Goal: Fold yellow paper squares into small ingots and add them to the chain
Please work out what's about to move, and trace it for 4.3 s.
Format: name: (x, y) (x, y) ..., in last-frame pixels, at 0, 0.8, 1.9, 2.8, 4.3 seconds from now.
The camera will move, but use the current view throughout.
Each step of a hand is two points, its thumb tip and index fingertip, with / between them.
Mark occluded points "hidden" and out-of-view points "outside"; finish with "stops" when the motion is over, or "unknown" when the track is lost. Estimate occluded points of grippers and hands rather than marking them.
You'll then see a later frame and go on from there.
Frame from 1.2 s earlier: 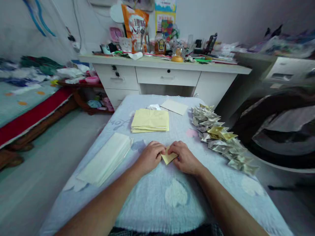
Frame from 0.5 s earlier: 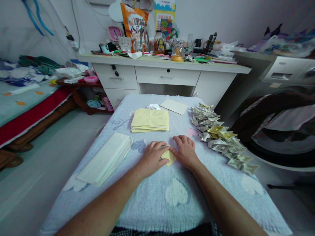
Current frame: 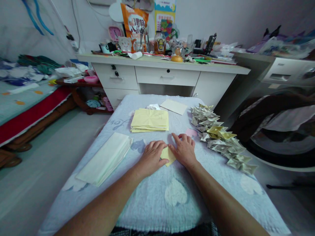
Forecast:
left hand: (167, 161)/(168, 147) (165, 167)/(170, 153) (164, 155)/(163, 156) (164, 153)/(162, 154) (164, 152)/(172, 149)
right hand: (170, 144)/(172, 134) (177, 157)/(174, 138) (175, 154)/(176, 154) (176, 149)/(177, 153) (170, 151)/(174, 139)

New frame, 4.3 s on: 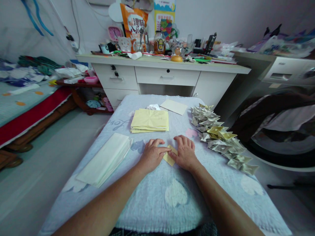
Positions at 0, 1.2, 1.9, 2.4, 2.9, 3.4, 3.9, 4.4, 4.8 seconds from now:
small folded yellow paper: (170, 156) (170, 155) (169, 155) (171, 146) (169, 150) (167, 150) stops
left hand: (164, 152)/(172, 149) (160, 153)/(168, 143) (164, 151)/(164, 151) (167, 150)/(165, 147) (163, 153)/(166, 153) (162, 155)/(163, 156) (162, 150)/(161, 152) (161, 151)/(159, 154) (160, 152)/(162, 150)
right hand: (170, 151)/(174, 139) (173, 151)/(176, 149) (171, 151)/(171, 146) (171, 150)/(172, 151) (175, 152)/(172, 151) (174, 154)/(173, 154) (172, 150)/(174, 152) stops

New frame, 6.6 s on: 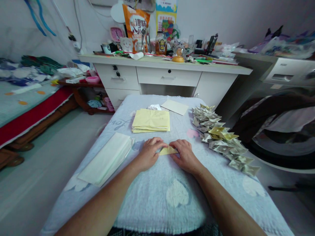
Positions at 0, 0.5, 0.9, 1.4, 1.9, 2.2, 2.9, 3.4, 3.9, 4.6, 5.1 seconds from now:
small folded yellow paper: (168, 151) (168, 150) (170, 146) (172, 145) (170, 145) (171, 144) (166, 147) (167, 150) (168, 155) (168, 153) (166, 152)
left hand: (157, 154)/(168, 147) (167, 153)/(171, 147) (168, 150)/(169, 148) (169, 151)/(170, 150) (171, 154)/(170, 146) (170, 152)/(170, 143) (165, 145)/(165, 140) (169, 152)/(167, 142) (169, 148)/(166, 153) (164, 152)/(167, 152) (165, 157)/(167, 153)
right hand: (173, 155)/(170, 148) (171, 151)/(171, 149) (171, 148)/(173, 142) (169, 148)/(171, 144) (169, 150)/(170, 144) (169, 148)/(170, 142) (174, 151)/(166, 149) (169, 148)/(170, 153) (169, 148)/(171, 155) (173, 152)/(170, 152) (171, 155)/(169, 153)

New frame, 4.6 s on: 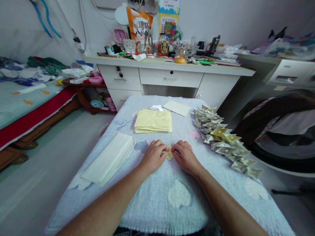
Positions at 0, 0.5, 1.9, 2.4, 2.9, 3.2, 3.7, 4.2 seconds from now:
left hand: (166, 153)/(169, 152) (167, 158)/(168, 154) (164, 150)/(163, 152) (162, 148)/(162, 151) (165, 151)/(162, 152) (164, 151)/(162, 151) (167, 151)/(163, 150) (167, 150)/(163, 150)
right hand: (175, 153)/(172, 153) (172, 155)/(170, 154) (174, 150)/(175, 152) (173, 149)/(175, 152) (174, 149)/(175, 152) (174, 149)/(175, 152) (173, 149)/(176, 152) (170, 149)/(175, 145)

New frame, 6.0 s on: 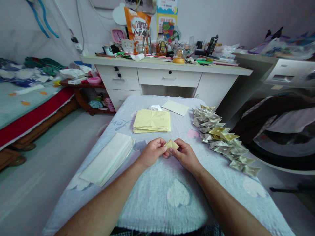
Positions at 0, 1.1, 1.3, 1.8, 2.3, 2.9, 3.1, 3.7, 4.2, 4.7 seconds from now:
left hand: (170, 147)/(166, 147) (168, 152)/(168, 153) (165, 153)/(166, 156) (165, 150)/(166, 152) (165, 150)/(162, 152) (164, 150)/(168, 150) (164, 151)/(167, 151) (164, 151)/(163, 150) (162, 151)/(163, 150) (161, 152)/(165, 147)
right hand: (169, 149)/(172, 150) (175, 152)/(170, 152) (174, 153)/(170, 152) (172, 150)/(172, 151) (172, 148)/(174, 150) (173, 148)/(171, 148) (171, 148)/(170, 149) (169, 149)/(171, 147) (174, 148)/(175, 146) (170, 150)/(171, 146)

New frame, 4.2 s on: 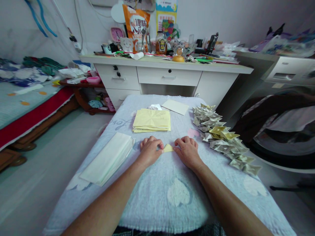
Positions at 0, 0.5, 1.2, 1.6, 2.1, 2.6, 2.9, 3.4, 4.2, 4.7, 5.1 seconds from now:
left hand: (162, 151)/(163, 149) (161, 151)/(165, 147) (164, 143)/(163, 139) (168, 150)/(169, 142) (170, 150)/(171, 144) (171, 149)/(171, 144) (169, 147)/(170, 142) (167, 146)/(167, 143) (172, 150)/(168, 150) (173, 152)/(168, 155) (171, 149)/(167, 152)
right hand: (174, 148)/(175, 145) (170, 150)/(171, 146) (171, 147)/(175, 143) (171, 147)/(173, 144) (171, 148)/(173, 143) (172, 148)/(172, 143) (172, 148)/(171, 144) (173, 152)/(165, 147) (170, 148)/(172, 151) (170, 147)/(171, 151) (170, 147)/(171, 148)

